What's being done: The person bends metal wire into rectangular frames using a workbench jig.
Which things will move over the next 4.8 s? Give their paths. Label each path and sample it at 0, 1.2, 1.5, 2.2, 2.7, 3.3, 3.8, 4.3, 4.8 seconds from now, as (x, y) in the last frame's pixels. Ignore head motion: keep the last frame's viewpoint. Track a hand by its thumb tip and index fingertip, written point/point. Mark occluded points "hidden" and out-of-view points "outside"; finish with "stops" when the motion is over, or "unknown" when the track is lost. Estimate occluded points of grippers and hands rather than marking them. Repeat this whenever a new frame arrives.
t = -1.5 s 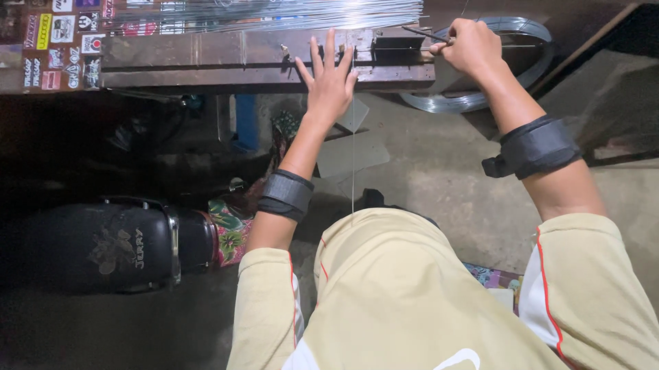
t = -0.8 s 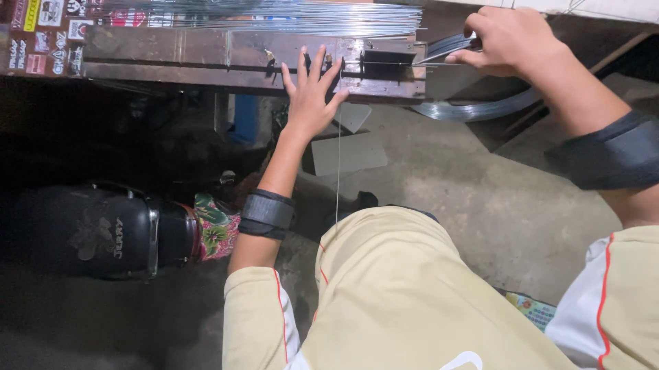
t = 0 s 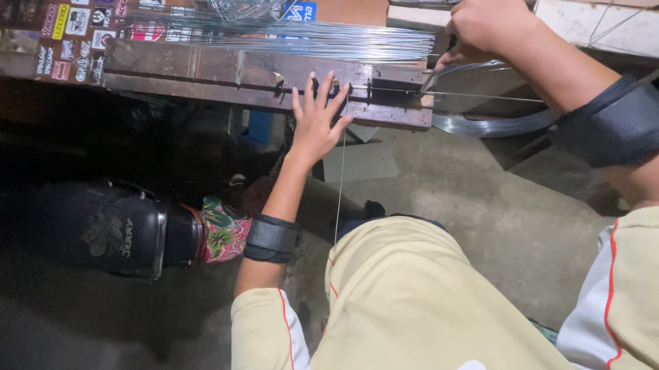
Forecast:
dark metal bending rod: (444, 62) (442, 75) (444, 76) (451, 86) (450, 85) (449, 89) (452, 87) (454, 93) (452, 97)
right hand: (442, 66)/(462, 38) (444, 77)/(464, 48) (448, 83)/(479, 59) (451, 87)/(481, 73) (451, 85)/(482, 72) (446, 89)/(475, 84) (453, 86)/(477, 72) (452, 93)/(485, 96) (451, 97)/(483, 122)

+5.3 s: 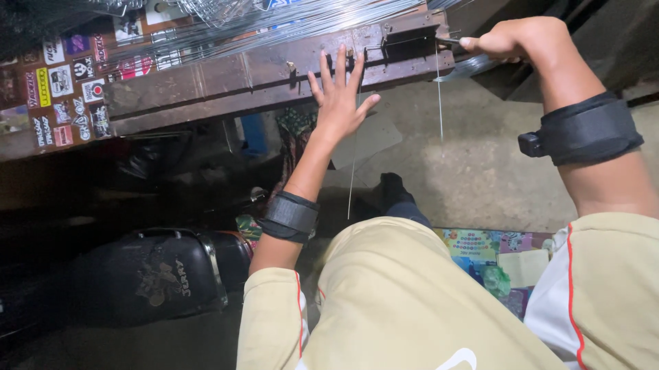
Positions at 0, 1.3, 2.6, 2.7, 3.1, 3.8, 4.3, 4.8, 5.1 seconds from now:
thin silver metal wire: (397, 43) (408, 35) (379, 54) (382, 52) (358, 92) (339, 81) stops
dark metal bending rod: (461, 42) (456, 58) (493, 51) (504, 46) (479, 49) (469, 14) outside outside outside
left hand: (378, 100)/(360, 54) (382, 114)/(374, 83) (381, 78)/(386, 67) (381, 75)/(385, 61) (348, 66)/(344, 48) (337, 102)/(334, 86) (342, 106)/(326, 71) (329, 78)/(317, 52) (338, 83)/(330, 49)
right hand: (462, 44)/(498, 63) (454, 77)/(474, 69) (468, 63)/(461, 55) (471, 52)/(465, 38) (450, 62)/(446, 56) (468, 35)/(468, 25) (454, 21)/(465, 17) (454, 25)/(465, 19) (455, 24)/(468, 23)

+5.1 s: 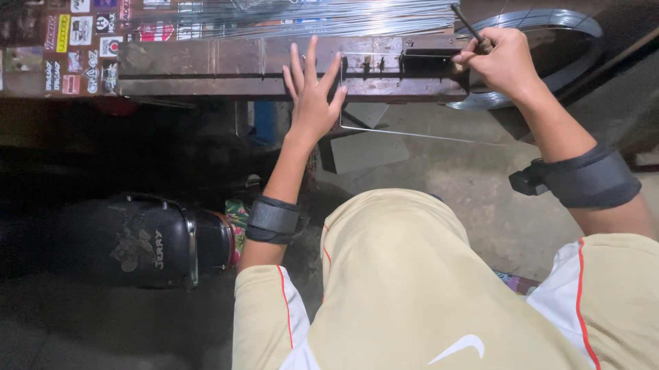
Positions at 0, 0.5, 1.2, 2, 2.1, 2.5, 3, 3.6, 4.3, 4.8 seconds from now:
thin silver metal wire: (341, 89) (346, 97) (350, 99) (352, 105) (352, 104) (351, 104) (350, 104) (348, 101) stops
dark metal bending rod: (472, 29) (482, 39) (488, 47) (472, 32) (473, 33) (473, 46) (473, 50) (476, 52) (478, 54) (480, 56)
left hand: (343, 88)/(341, 55) (355, 102)/(346, 64) (354, 132)/(346, 64) (346, 144)/(349, 68) (348, 146)/(349, 69) (348, 146)/(348, 68) (346, 146)/(349, 67) stops
right hand: (460, 56)/(472, 58) (484, 56)/(488, 50) (494, 49)/(528, 27) (473, 46)/(486, 13) (473, 49)/(484, 13) (477, 53)/(495, 20) (479, 53)/(500, 24) (481, 53)/(509, 27) (485, 55)/(512, 33) (483, 58)/(513, 37)

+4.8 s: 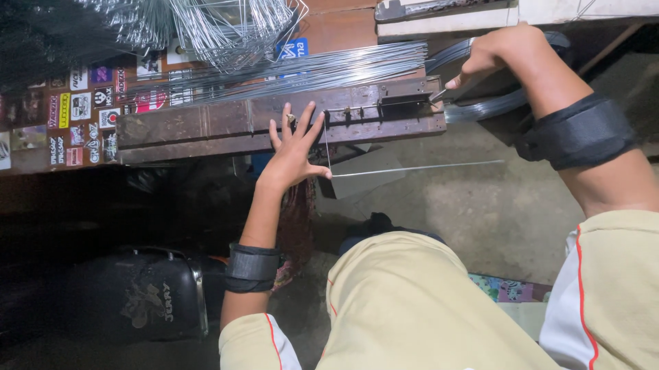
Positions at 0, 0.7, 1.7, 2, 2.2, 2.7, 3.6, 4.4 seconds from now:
thin silver metal wire: (327, 144) (326, 141) (327, 138) (327, 138) (327, 137) (334, 137) (347, 138) (332, 116)
dark metal bending rod: (451, 86) (452, 96) (453, 100) (454, 102) (452, 107) (463, 106) (456, 159) (472, 109)
left hand: (329, 183)/(322, 115) (328, 180)/(323, 114) (328, 176)/(323, 113) (328, 176)/(324, 113) (329, 175)/(324, 114) (334, 172)/(330, 113) (348, 176)/(343, 119) (343, 154)/(330, 109)
right hand: (453, 89)/(481, 65) (453, 99)/(492, 102) (450, 99)/(483, 104) (452, 100)/(483, 108) (450, 104)/(487, 126) (464, 107)/(489, 116) (471, 174)/(466, 169) (486, 109)/(489, 115)

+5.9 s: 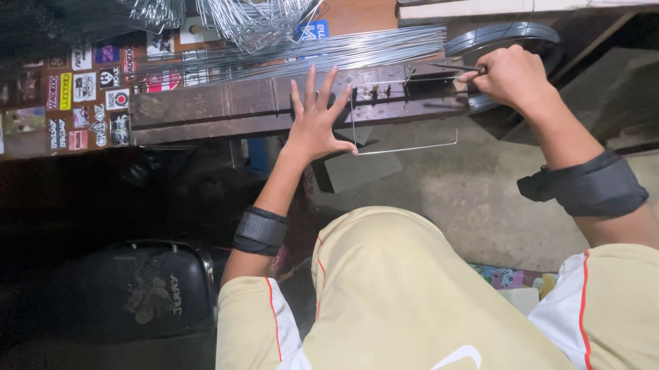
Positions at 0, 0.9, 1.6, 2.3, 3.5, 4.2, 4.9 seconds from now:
dark metal bending rod: (461, 68) (487, 63) (491, 64) (476, 55) stops
right hand: (461, 76)/(477, 72) (487, 72)/(494, 65) (495, 72)/(526, 53) (480, 58)/(505, 25) (478, 61)/(492, 33) (479, 63)/(508, 40) (477, 64)/(505, 39)

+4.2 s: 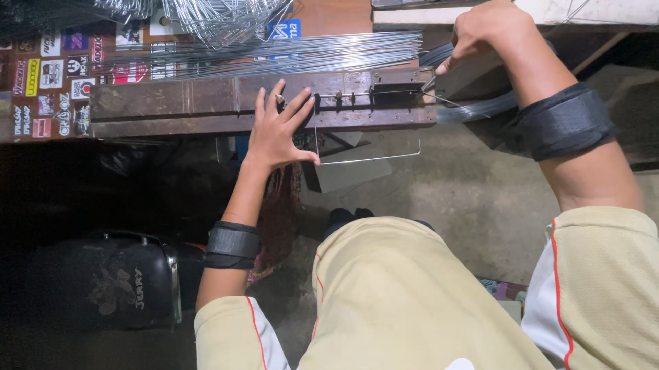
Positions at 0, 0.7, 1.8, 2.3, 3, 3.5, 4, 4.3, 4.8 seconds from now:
dark metal bending rod: (442, 70) (442, 71) (444, 83) (446, 88) (445, 98) (444, 102) stops
right hand: (444, 76)/(475, 53) (442, 77)/(474, 53) (443, 85)/(475, 72) (446, 90)/(478, 93) (445, 99)/(461, 108) (443, 101)/(480, 124) (443, 102)/(479, 128) stops

